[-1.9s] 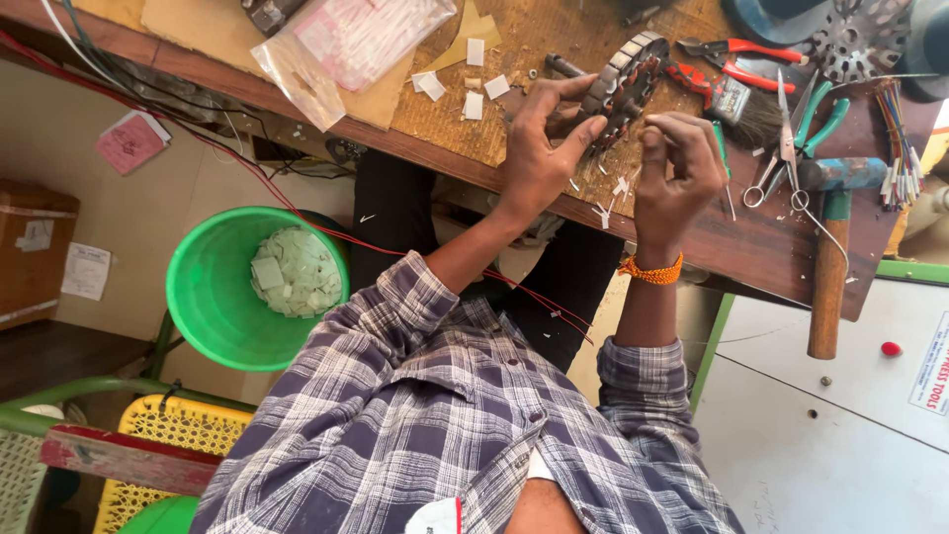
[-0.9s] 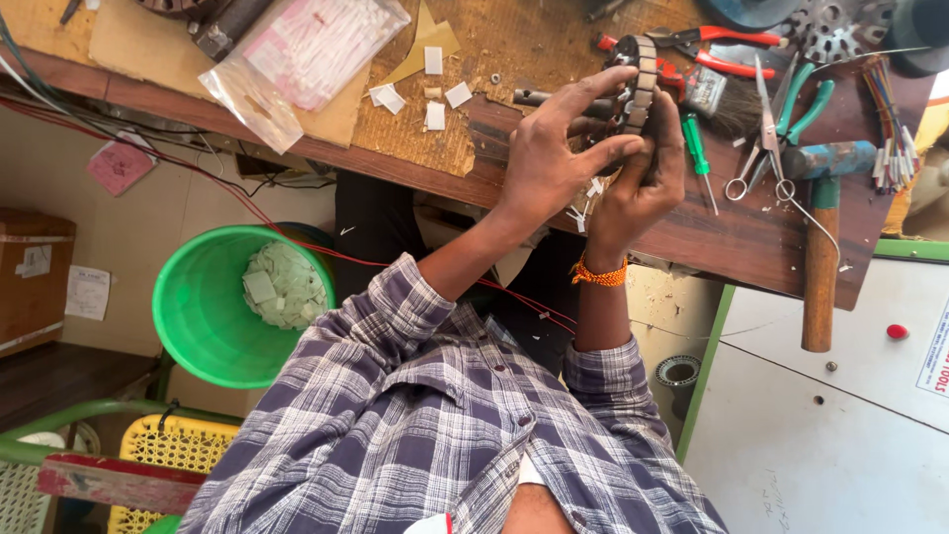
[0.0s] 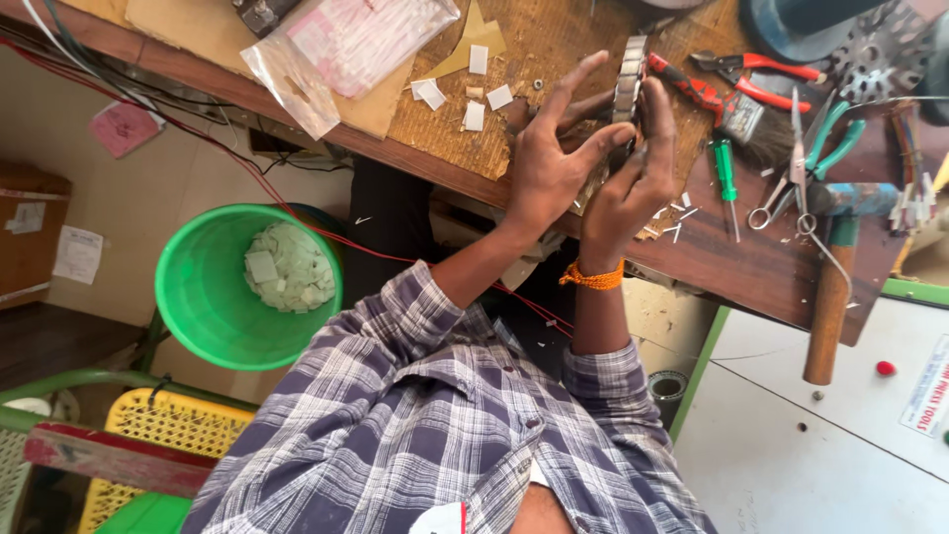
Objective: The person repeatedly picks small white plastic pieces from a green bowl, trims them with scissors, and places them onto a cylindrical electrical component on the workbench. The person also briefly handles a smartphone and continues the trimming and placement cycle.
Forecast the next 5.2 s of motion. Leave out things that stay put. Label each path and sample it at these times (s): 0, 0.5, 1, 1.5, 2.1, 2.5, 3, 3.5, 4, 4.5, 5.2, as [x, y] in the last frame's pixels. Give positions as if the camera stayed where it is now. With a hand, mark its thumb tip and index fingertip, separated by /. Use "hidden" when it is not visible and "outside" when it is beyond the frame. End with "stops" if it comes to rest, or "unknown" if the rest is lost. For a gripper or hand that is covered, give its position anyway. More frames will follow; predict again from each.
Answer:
round motor stator with shaft: [629, 92] [632, 95] [644, 100] [652, 121] [657, 92] [650, 94] [648, 97] [641, 114] [629, 104] [630, 115] [628, 95]
left hand: [629, 134]/[598, 56] [633, 143]/[621, 67] [651, 147]/[590, 51] [615, 173]/[624, 128] [657, 91]/[678, 57] [655, 113]/[691, 56] [654, 109]/[684, 63] [643, 122]/[672, 77] [625, 107]/[610, 8] [392, 113]/[391, 115] [515, 105]/[510, 83]
right hand: [641, 136]/[656, 81] [638, 155]/[651, 91] [633, 174]/[679, 97] [656, 135]/[674, 104] [660, 89]/[675, 61] [655, 90]/[670, 63] [656, 93]/[671, 68] [636, 115]/[659, 93] [626, 118]/[654, 99] [613, 141]/[661, 115] [596, 138]/[636, 118]

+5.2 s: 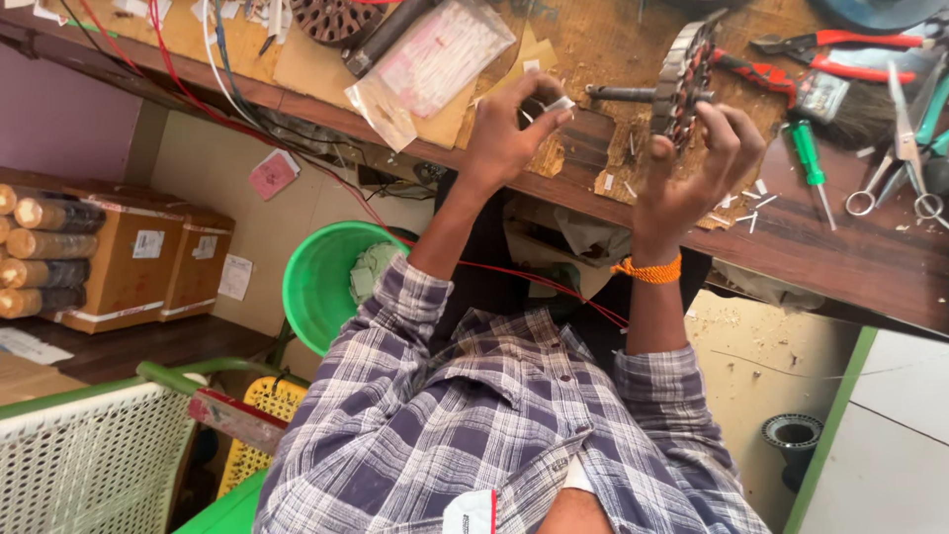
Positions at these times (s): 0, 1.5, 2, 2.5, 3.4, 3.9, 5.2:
steel scissors: [904, 148] [904, 148] [904, 148] outside [617, 269] [611, 296] [590, 290]
small white plastic piece: [560, 105] [578, 261] [582, 273] [595, 271] [628, 214] [613, 245] [582, 246]
left hand: [575, 111]/[569, 91] [585, 272]/[581, 260] [591, 275]/[595, 270] [592, 276]/[599, 275] [608, 203]/[622, 202] [606, 252]/[618, 204] [576, 245]/[589, 240]
right hand: [654, 129]/[695, 106] [634, 266]/[630, 258] [890, 146]/outside outside [607, 320]/[607, 287] [601, 380]/[566, 328] [577, 364]/[568, 342]

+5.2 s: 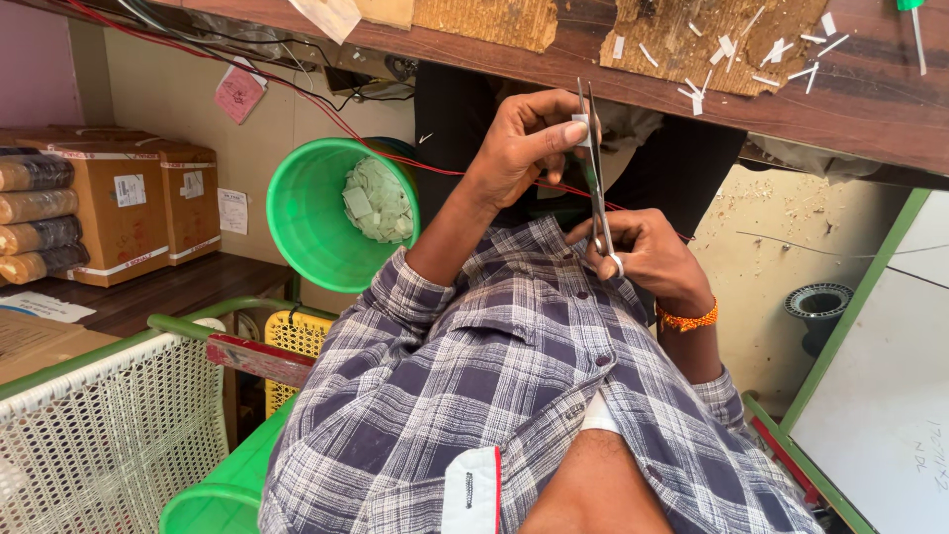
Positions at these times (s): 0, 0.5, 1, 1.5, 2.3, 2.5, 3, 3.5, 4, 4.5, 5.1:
steel scissors: [596, 181] [587, 192] [590, 196] [710, 160] [687, 148] [691, 158] [692, 150] [582, 193] [575, 181] [568, 185] [567, 188]
small white plastic piece: [581, 129] [569, 142] [571, 144] [592, 181] [593, 169] [594, 166] [594, 158] [570, 136] [560, 132] [551, 135] [546, 144]
left hand: [575, 129]/[591, 120] [562, 127]/[573, 126] [561, 132]/[572, 131] [587, 187]/[602, 110] [611, 186]/[612, 164] [617, 174]/[619, 166] [594, 162]/[602, 147] [565, 140]/[576, 103] [554, 131]/[571, 122] [547, 133]/[563, 123] [540, 134]/[553, 135]
right hand: [584, 267]/[575, 242] [590, 277]/[576, 250] [592, 274]/[586, 258] [613, 197]/[634, 157] [618, 186]/[635, 164] [616, 176]/[639, 157] [604, 186]/[615, 152] [596, 278]/[561, 228] [599, 266]/[565, 230] [586, 266]/[564, 231] [584, 263]/[576, 244]

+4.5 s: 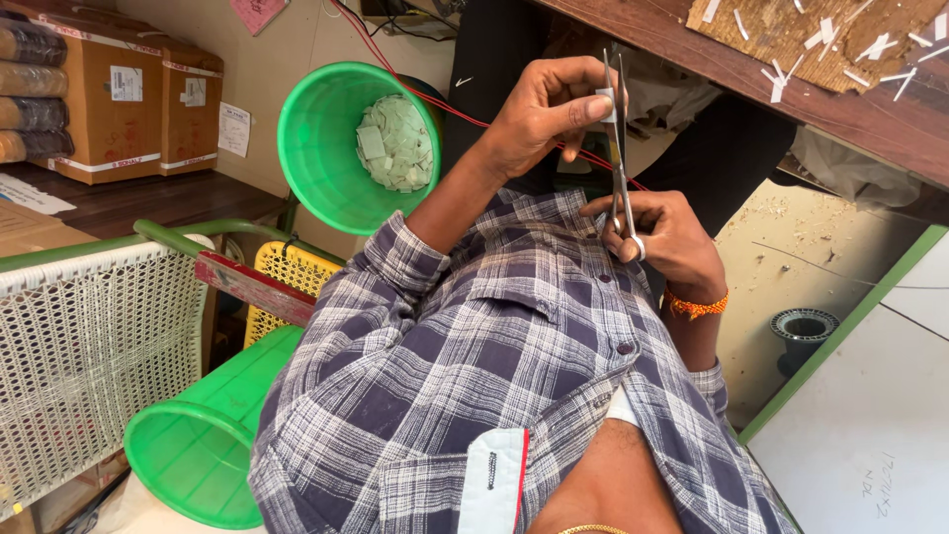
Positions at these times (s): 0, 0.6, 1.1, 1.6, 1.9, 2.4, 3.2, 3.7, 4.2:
steel scissors: [618, 163] [611, 168] [618, 170] [942, 149] outside outside stops
small white plastic piece: [605, 105] [598, 114] [605, 113] [615, 150] [597, 138] [665, 147] [655, 124] [667, 97] [657, 112]
left hand: [602, 102]/[621, 95] [594, 102]/[607, 106] [598, 103]/[611, 104] [612, 141]/[623, 134] [595, 134]/[605, 127] [657, 136]/[688, 66] [647, 128]/[649, 118] [652, 97]/[667, 79] [656, 112]/[655, 100]
right hand: [612, 254]/[591, 213] [606, 250]/[598, 229] [615, 245]/[609, 225] [829, 220]/[860, 178] outside [670, 158]/[684, 127] [660, 135]/[662, 125] [670, 112]/[674, 105] [656, 121]/[659, 112]

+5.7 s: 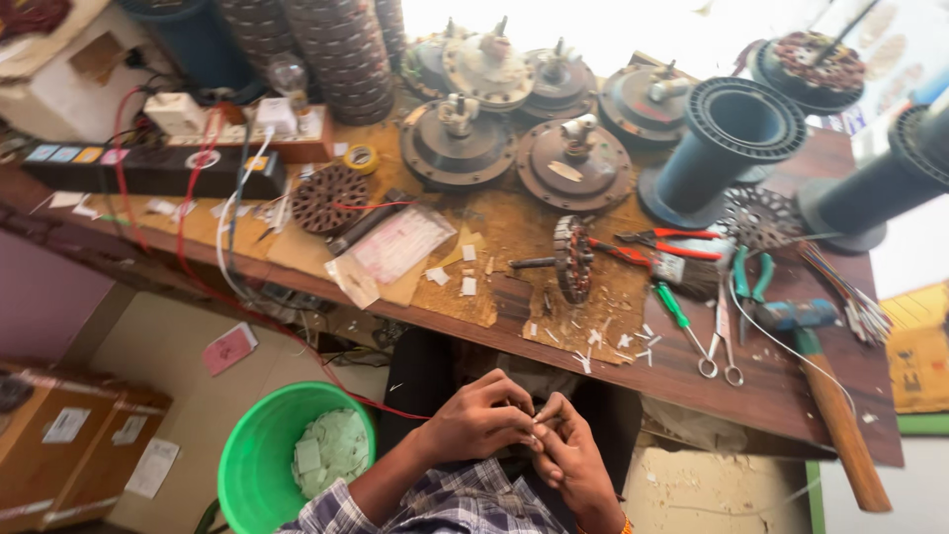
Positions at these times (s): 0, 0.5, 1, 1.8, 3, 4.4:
round motor stator with shaft: [572, 260] [572, 260] [572, 260] [587, 287] [578, 288] [560, 310]
small white plastic piece: [535, 423] [541, 420] [588, 430] [633, 371] [585, 284] hidden
left hand: [529, 443]/[528, 427] [539, 426]/[529, 426] [570, 387]/[563, 383] [596, 324]/[549, 254] [589, 325]/[571, 266] [476, 303]/[463, 287]
right hand: [537, 423]/[542, 423] [543, 433]/[549, 421] [601, 439]/[603, 441] [640, 377]/[646, 380] [583, 295]/[599, 279] outside

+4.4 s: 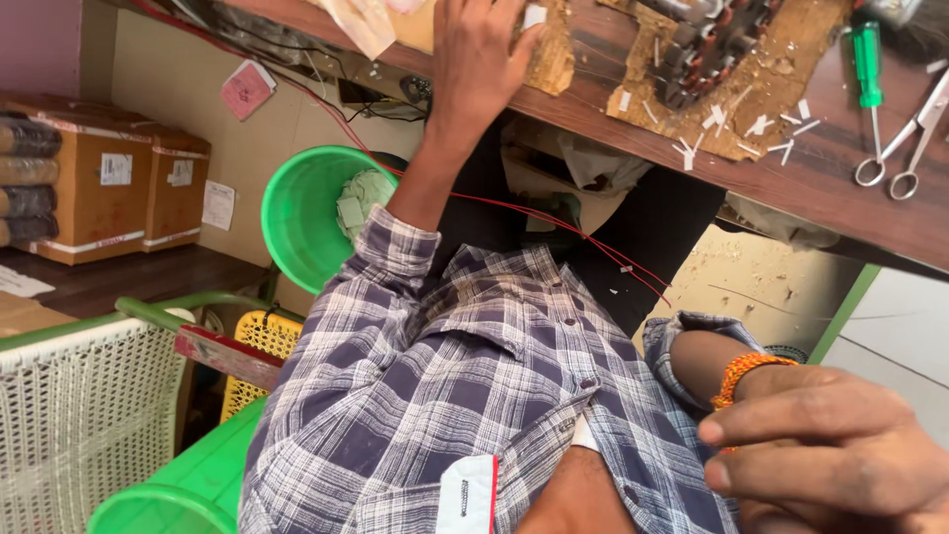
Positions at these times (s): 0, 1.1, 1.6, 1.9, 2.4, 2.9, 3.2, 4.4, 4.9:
steel scissors: [922, 126] [922, 126] [922, 126] [926, 140] [931, 160] [911, 215] [882, 224] [577, 225] [562, 232]
small white plastic piece: [534, 16] [584, 155] [552, 159] [553, 105] [561, 117] [570, 147] [581, 164] [573, 176] [560, 184]
left hand: [542, 25]/outside [587, 167]/[591, 144] [566, 163]/[569, 156] [543, 110]/[567, 81] [553, 125]/[559, 112] [569, 150]/[567, 140] [578, 168]/[578, 153] [568, 172]/[587, 168] [559, 181]/[573, 179]
right hand: [726, 494]/[776, 490] [588, 166]/[600, 164] [883, 192]/[911, 178] unknown

